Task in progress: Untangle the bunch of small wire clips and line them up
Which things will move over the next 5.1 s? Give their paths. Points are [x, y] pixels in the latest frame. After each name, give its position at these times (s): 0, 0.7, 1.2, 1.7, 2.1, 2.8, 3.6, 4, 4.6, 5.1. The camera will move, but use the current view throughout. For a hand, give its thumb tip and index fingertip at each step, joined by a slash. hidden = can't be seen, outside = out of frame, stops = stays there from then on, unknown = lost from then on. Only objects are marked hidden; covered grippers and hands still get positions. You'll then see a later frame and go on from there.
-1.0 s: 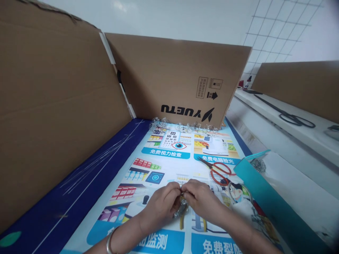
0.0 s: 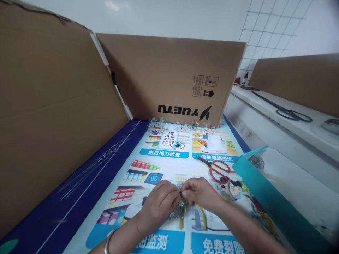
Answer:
tangled bunch of silver wire clips: [180, 206] [179, 207] [179, 207] [178, 207] [178, 203] [176, 206] [178, 198] [175, 203] [174, 199] [176, 203]
left hand: [176, 196]/[181, 196] [177, 199]/[181, 200] [176, 198]/[180, 200] [175, 197]/[180, 199] [175, 193]/[179, 195] [175, 194]/[174, 197] [174, 190]/[170, 194] [172, 193]/[171, 195] [175, 189]/[173, 190] [173, 199]/[182, 183]

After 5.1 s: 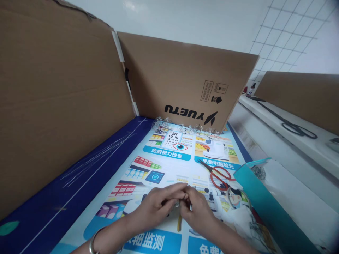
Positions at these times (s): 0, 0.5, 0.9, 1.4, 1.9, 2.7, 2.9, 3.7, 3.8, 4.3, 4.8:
tangled bunch of silver wire clips: [177, 204] [174, 209] [169, 209] [172, 209] [175, 214] [171, 205] [171, 206] [173, 209] [173, 211] [171, 213] [173, 203]
left hand: [176, 200]/[186, 185] [171, 201]/[183, 192] [175, 192]/[176, 173] [175, 194]/[180, 180] [179, 203]/[182, 185] [174, 199]/[177, 195] [175, 198]/[178, 197] [172, 192]/[171, 189] [172, 194]/[169, 191] [177, 199]/[175, 200] [180, 200]/[179, 193]
right hand: [185, 202]/[180, 197] [181, 206]/[176, 198] [177, 206]/[174, 196] [178, 203]/[179, 188] [182, 200]/[182, 189] [181, 206]/[179, 196] [179, 210]/[180, 204] [184, 211]/[180, 204] [183, 213]/[179, 204] [178, 210]/[178, 205] [179, 198]/[179, 202]

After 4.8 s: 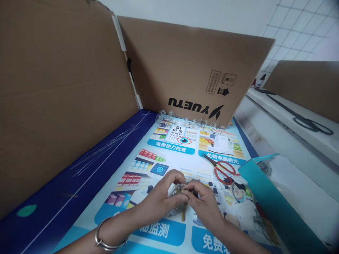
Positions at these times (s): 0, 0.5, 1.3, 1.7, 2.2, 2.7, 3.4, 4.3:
tangled bunch of silver wire clips: [179, 195] [176, 193] [174, 192] [174, 189] [180, 179] [182, 179] [184, 179] [181, 172]
teal cardboard box with white inside: [290, 201] [290, 201] [290, 201] [290, 201] [290, 201] [290, 201] [290, 201] [325, 228]
single thin piece of silver wire: hidden hidden [197, 184] [199, 178] [189, 182] [187, 180] hidden hidden
left hand: [185, 193]/[185, 186] [181, 197]/[182, 196] [181, 195]/[182, 194] [180, 189]/[181, 191] [181, 186]/[184, 187] [182, 179]/[184, 181] stops
right hand: [184, 191]/[185, 195] [189, 189]/[187, 195] [205, 178]/[208, 184] [203, 177]/[205, 182] [189, 185]/[190, 188] [187, 186]/[187, 182] [287, 210]/[281, 214] [314, 246]/[310, 245]

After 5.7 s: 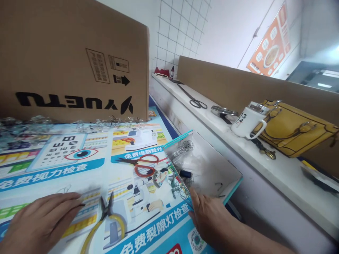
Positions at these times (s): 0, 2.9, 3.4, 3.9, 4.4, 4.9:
tangled bunch of silver wire clips: hidden hidden hidden [88, 197] [78, 198] [77, 198]
teal cardboard box with white inside: [204, 171] [179, 162] stops
single thin piece of silver wire: hidden hidden hidden hidden [143, 196] [109, 182]
right hand: [193, 211]/[190, 192] [205, 202]/[203, 204] [207, 197]/[205, 200] [181, 210]/[179, 219] [152, 193]/[151, 199] [119, 179]/[117, 186]

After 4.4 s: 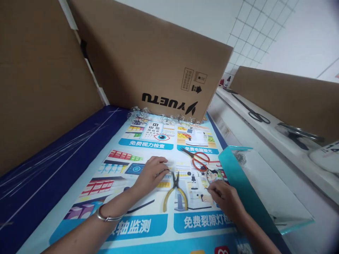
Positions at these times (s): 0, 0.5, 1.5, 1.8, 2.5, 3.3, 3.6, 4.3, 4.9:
tangled bunch of silver wire clips: [167, 168] [168, 168] [155, 170] [157, 171] [158, 170] [158, 169] [158, 168] [157, 166] [157, 165]
single thin piece of silver wire: [204, 188] [181, 165] hidden hidden hidden hidden hidden hidden hidden
left hand: [166, 170]/[169, 170] [167, 171]/[170, 171] [158, 161]/[161, 161] [157, 160]/[161, 160] [155, 163]/[157, 157] [152, 180]/[159, 172] [155, 176]/[159, 172] [154, 172]/[156, 171] [151, 171]/[153, 172]
right hand: [212, 188]/[211, 194] [187, 166]/[184, 170] [162, 171]/[161, 172] [158, 176]/[161, 173] [161, 171]/[163, 170] [163, 170]/[163, 168] [163, 169]/[162, 166] [163, 172]/[163, 164] [164, 170]/[165, 161]

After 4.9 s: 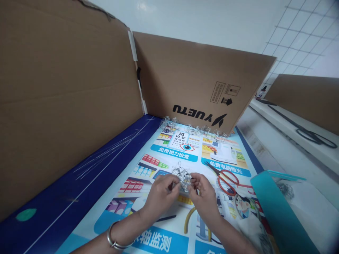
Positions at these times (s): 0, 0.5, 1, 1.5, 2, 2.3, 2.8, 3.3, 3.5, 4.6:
left hand: [177, 185]/[179, 186] [176, 185]/[179, 186] [178, 189]/[185, 182] [180, 188]/[184, 185] [182, 189]/[186, 180] [183, 189]/[186, 182] [177, 185]/[179, 183] [181, 196]/[187, 186] [176, 190]/[184, 183] [178, 179]/[179, 174]
right hand: [190, 186]/[192, 176] [189, 183]/[190, 178] [187, 185]/[189, 180] [188, 186]/[189, 179] [190, 185]/[187, 184] [189, 186]/[186, 186] [192, 186]/[189, 187] [195, 181]/[193, 184] [193, 183]/[191, 185] [196, 181]/[194, 185]

